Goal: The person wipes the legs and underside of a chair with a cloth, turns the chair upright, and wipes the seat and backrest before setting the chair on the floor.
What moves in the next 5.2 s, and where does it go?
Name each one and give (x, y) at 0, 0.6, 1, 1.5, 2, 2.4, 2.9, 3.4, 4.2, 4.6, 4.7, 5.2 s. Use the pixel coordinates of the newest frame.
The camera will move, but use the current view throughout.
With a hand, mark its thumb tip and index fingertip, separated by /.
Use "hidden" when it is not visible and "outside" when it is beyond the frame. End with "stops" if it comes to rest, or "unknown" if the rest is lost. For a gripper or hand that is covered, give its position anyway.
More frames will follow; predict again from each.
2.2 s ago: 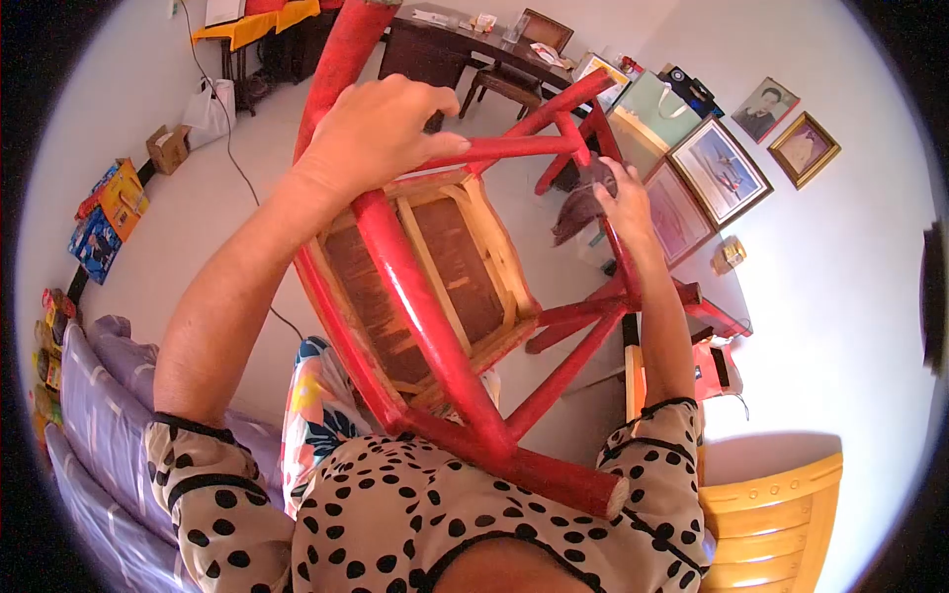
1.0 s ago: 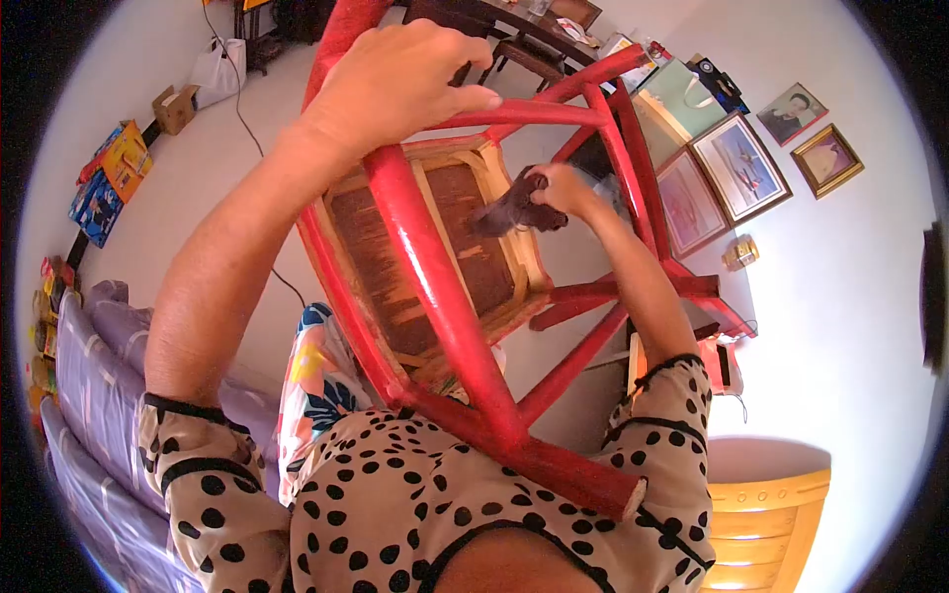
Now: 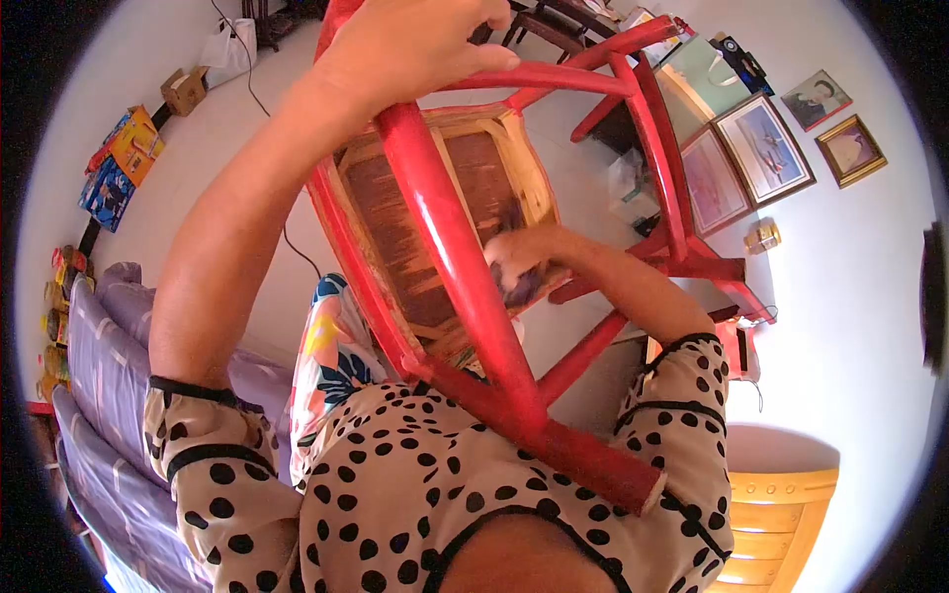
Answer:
red wooden chair: (445, 237) (483, 249) (486, 236) (511, 239) (490, 235) (475, 239) (459, 221) (525, 267) (537, 241) (528, 247) (519, 250) (480, 257)
dark brown cloth: (516, 267) (550, 238) (498, 272) (548, 289) (539, 280) (451, 163) (547, 198) (511, 158) (631, 214) (645, 286) (639, 296) (595, 328)
left hand: (503, 50)/(483, 23) (539, 78)/(517, 43) (521, 64)/(516, 28) (536, 74)/(524, 37) (533, 76)/(522, 41) (514, 63)/(508, 31) (501, 47)/(491, 18) (489, 32)/(544, 5) (547, 76)/(558, 50) (546, 75)/(553, 47) stops
right hand: (501, 292)/(486, 286) (562, 243)/(553, 238) (524, 268)/(482, 246) (539, 279)/(515, 270) (535, 265)/(513, 243) (460, 191)/(444, 166) (596, 180)/(577, 135) (513, 96)/(516, 32) (675, 210)/(689, 186) (677, 296)/(692, 274) (669, 301)/(679, 282) (617, 326)/(625, 289)

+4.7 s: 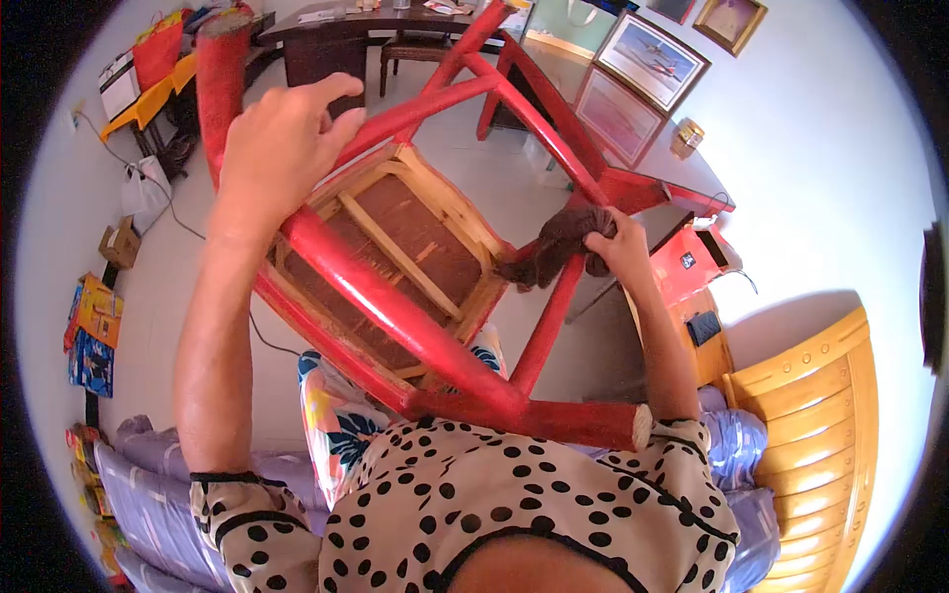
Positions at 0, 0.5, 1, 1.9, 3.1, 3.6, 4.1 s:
red wooden chair: (397, 255) (372, 275) (361, 302) (338, 279) (340, 273) (342, 273) (332, 270)
dark brown cloth: (560, 245) (520, 291) (317, 253) (326, 181) (528, 192) (511, 214) (414, 166)
left hand: (354, 115)/(350, 90) (352, 115)/(349, 92) (333, 113)/(320, 98) (338, 114)/(312, 90) (321, 117)/(301, 92) (329, 117)/(311, 91) (332, 134)/(304, 87)
right hand: (590, 235)/(593, 214) (538, 279)/(531, 244) (334, 243)/(311, 189) (340, 124)/(341, 101) (564, 169)/(570, 152) (528, 191)/(526, 179) (431, 128)/(422, 106)

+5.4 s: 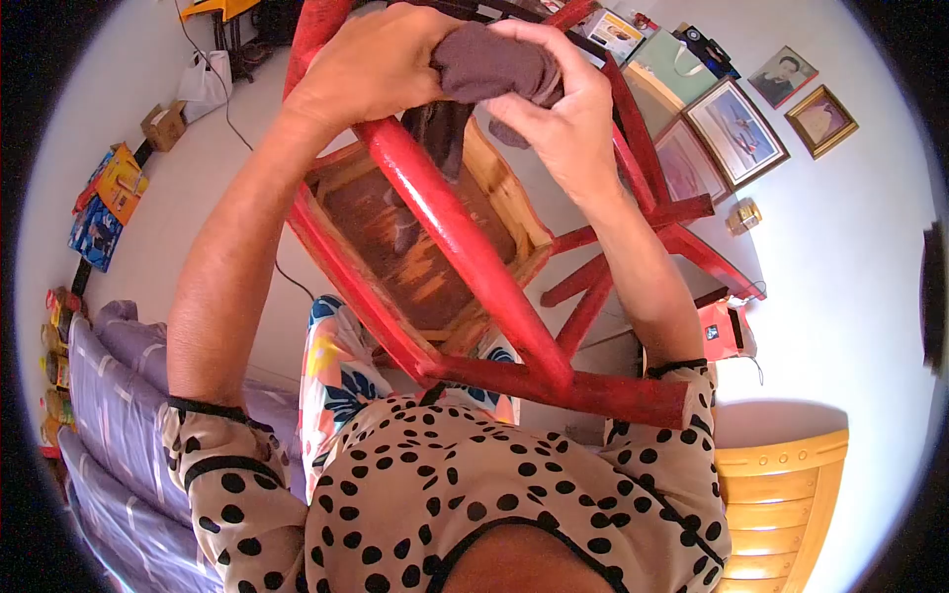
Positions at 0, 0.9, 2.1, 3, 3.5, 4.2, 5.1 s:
red wooden chair: (433, 240) (418, 240) (391, 282) (409, 232) (416, 215) (452, 206) (451, 213)
dark brown cloth: (482, 74) (455, 84) (460, 64) (174, 59) hidden (288, 190) (355, 165)
left hand: (443, 89)/(456, 47) (449, 42)/(430, 24) (482, 9)/outside unknown
right hand: (481, 99)/(489, 32) (731, 262)/(638, 212) (649, 444)/(664, 382) unknown

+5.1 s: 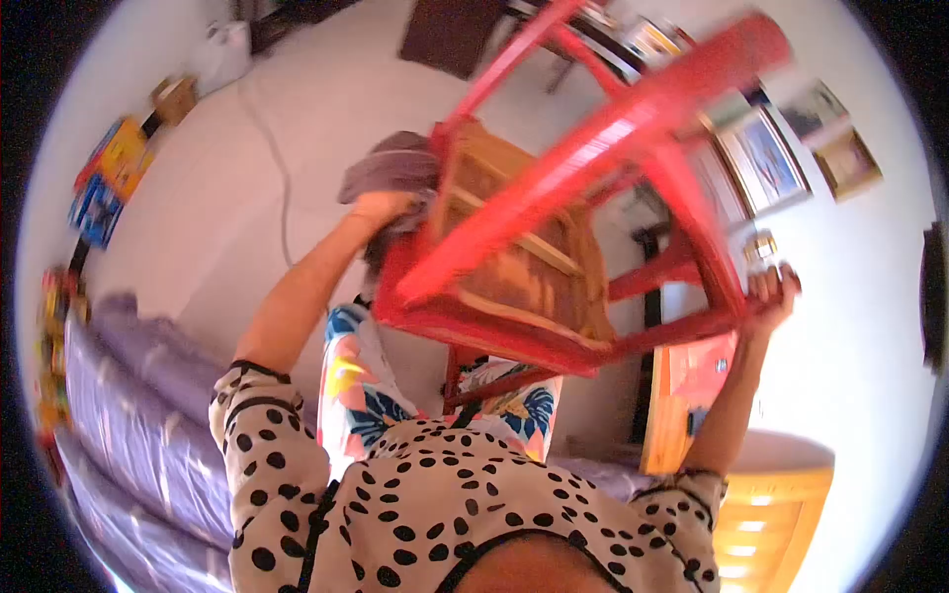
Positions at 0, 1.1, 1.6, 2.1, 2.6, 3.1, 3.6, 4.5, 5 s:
red wooden chair: (504, 252) (517, 265) (605, 307) (602, 296) (598, 284) (638, 274) (658, 276) (577, 287) (656, 320)
dark brown cloth: (393, 178) (328, 152) (277, 270) (402, 301) (534, 330) (539, 291) (538, 288) (694, 242) (705, 289)
left hand: (399, 175)/(406, 159) (349, 158)/(347, 146) (305, 257)/(297, 241) unknown
right hand: (786, 268)/(781, 270) (769, 210)/(760, 219) (762, 201)/(760, 200) unknown

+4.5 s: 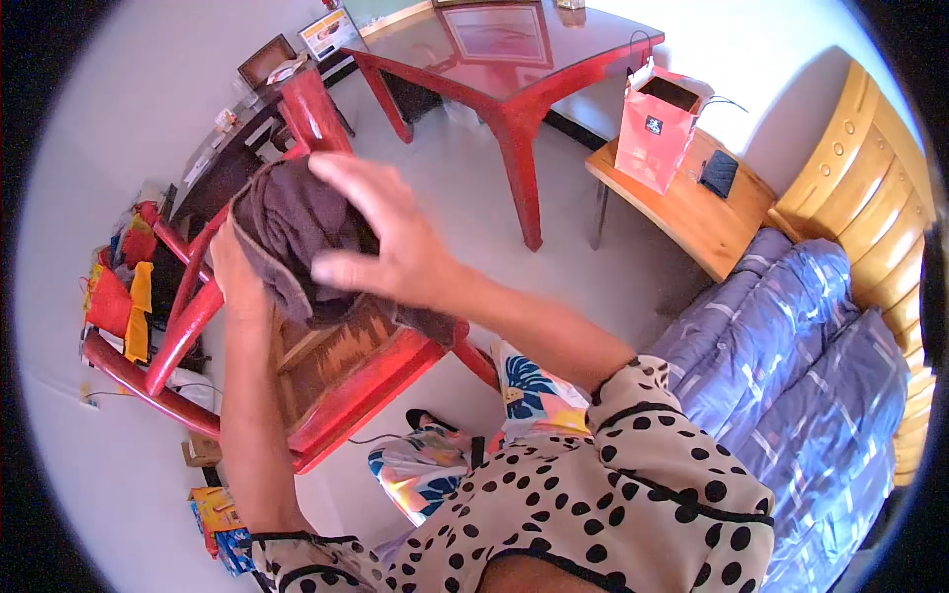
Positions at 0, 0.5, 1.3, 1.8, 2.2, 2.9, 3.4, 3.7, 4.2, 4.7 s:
red wooden chair: (334, 356) (357, 323) (353, 327) (347, 308) (349, 327) (352, 338) (353, 325) (335, 307) (295, 364) (286, 370)
dark brown cloth: (304, 237) (410, 192) (406, 306) (378, 258) (411, 307) (475, 379) (412, 311) (414, 309) (456, 384) (481, 424)
left hand: (273, 213)/(260, 200) (352, 214)/(334, 137) (283, 322)/(269, 298) (280, 358)/(265, 329) (257, 328)/(243, 291) (249, 295)/(230, 269) (241, 315)/(226, 291) (263, 351)/(246, 352) (251, 382)/(232, 372) (223, 353)/(207, 351)
right hand: (324, 265)/(323, 155) (440, 170)/(437, 139) (391, 280)/(390, 260) (373, 241)/(375, 232) (405, 288)/(397, 282) (465, 358)/(452, 358) (400, 287)/(390, 284) (388, 289)/(388, 285) (449, 365)/(439, 379) (496, 385)/(481, 401)

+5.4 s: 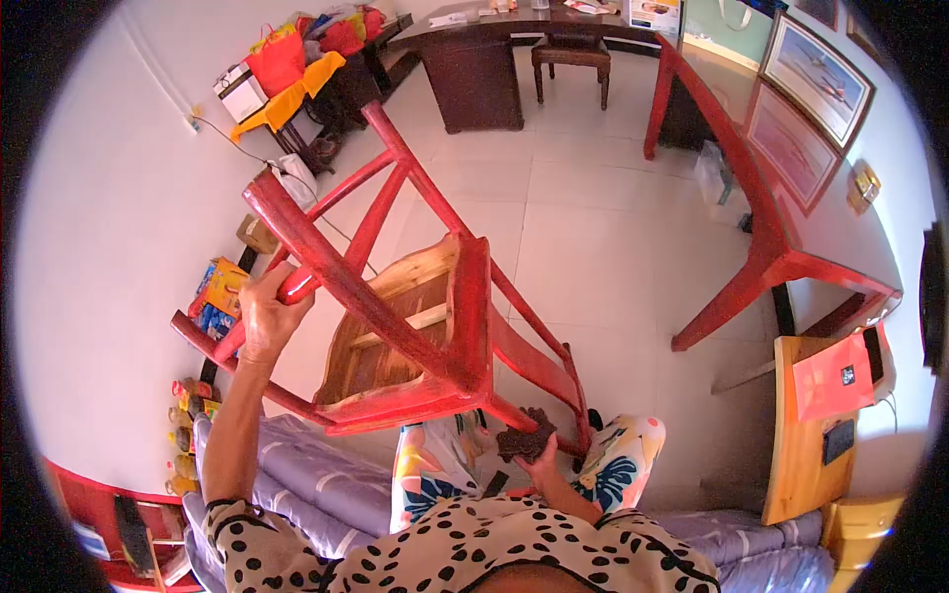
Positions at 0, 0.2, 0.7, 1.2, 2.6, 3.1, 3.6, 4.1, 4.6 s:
red wooden chair: (415, 334) (400, 329) (371, 309) (374, 313) (512, 369) (516, 354) (552, 348) (558, 323) (553, 304)
dark brown cloth: (525, 436) (514, 432) (507, 406) (526, 399) (597, 395) (598, 319) (634, 302) (624, 276) (593, 348)
left hand: (309, 285)/(298, 277) (301, 283)/(291, 278) (240, 234)/(237, 225) (243, 247)/(241, 254) (498, 297)/(481, 265) (474, 379)/(449, 343) (499, 318)/(489, 289) (508, 266)/(507, 249) (489, 260)/(477, 236)
right hand: (554, 419)/(523, 411) (551, 414)/(517, 404) (538, 392)/(513, 382) (551, 370)/(534, 346) (611, 381)/(620, 365) (610, 292)/(619, 272) (650, 254)/(657, 249) (637, 243)/(646, 231) (586, 379)/(598, 347)

